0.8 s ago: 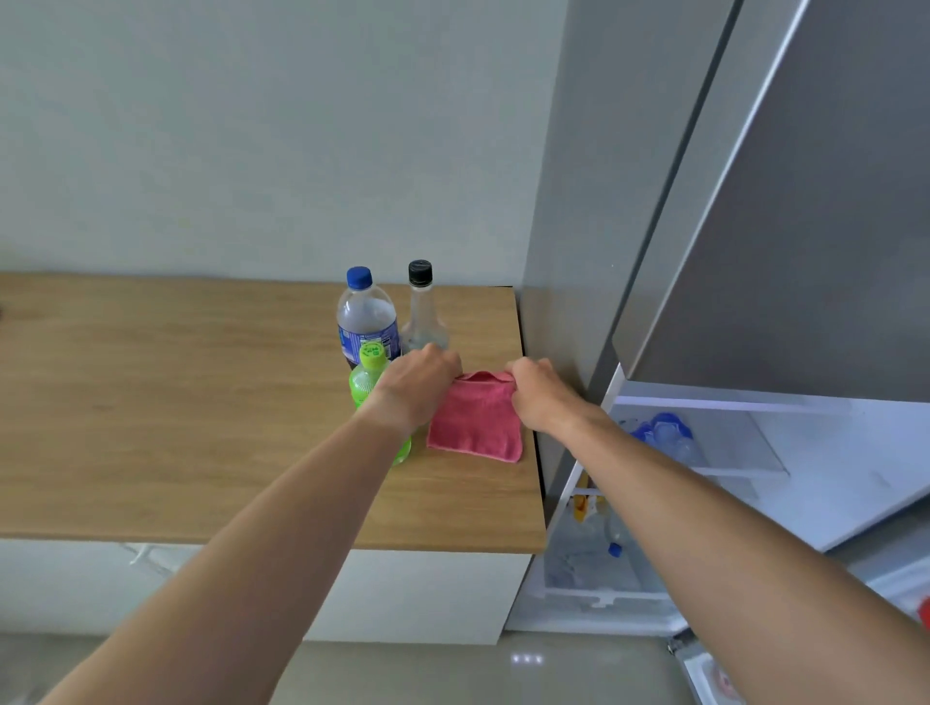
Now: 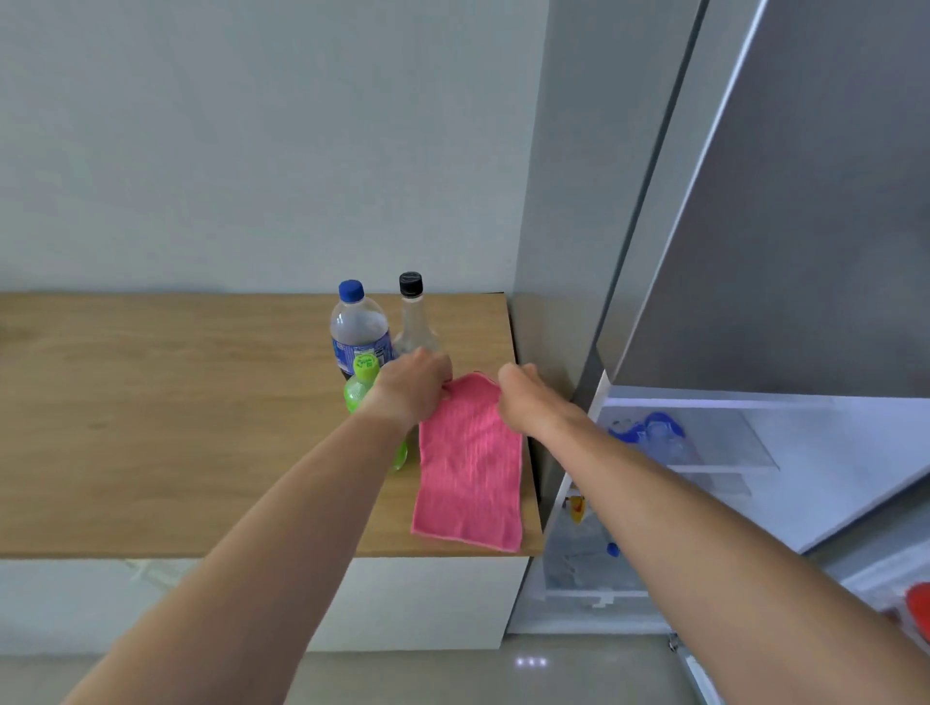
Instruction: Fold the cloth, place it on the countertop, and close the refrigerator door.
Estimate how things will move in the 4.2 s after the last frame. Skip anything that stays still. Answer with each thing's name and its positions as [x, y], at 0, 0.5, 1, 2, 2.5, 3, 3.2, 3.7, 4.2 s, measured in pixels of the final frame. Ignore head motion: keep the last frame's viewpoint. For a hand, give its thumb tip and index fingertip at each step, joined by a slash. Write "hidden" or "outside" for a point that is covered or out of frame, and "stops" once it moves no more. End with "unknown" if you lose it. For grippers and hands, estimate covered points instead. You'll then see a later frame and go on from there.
pink cloth: [469, 462] [465, 499] [473, 489] stops
lower refrigerator door: [879, 596] [879, 596] [879, 596] [879, 596] [879, 596] outside outside outside outside
left hand: [437, 383]/[437, 389] [433, 443]/[440, 434] [462, 500]/[446, 462] [605, 687]/outside outside outside outside outside outside/[533, 672]
right hand: [521, 395]/[510, 403] [513, 473]/[496, 480] [478, 511]/[501, 469] outside outside unknown

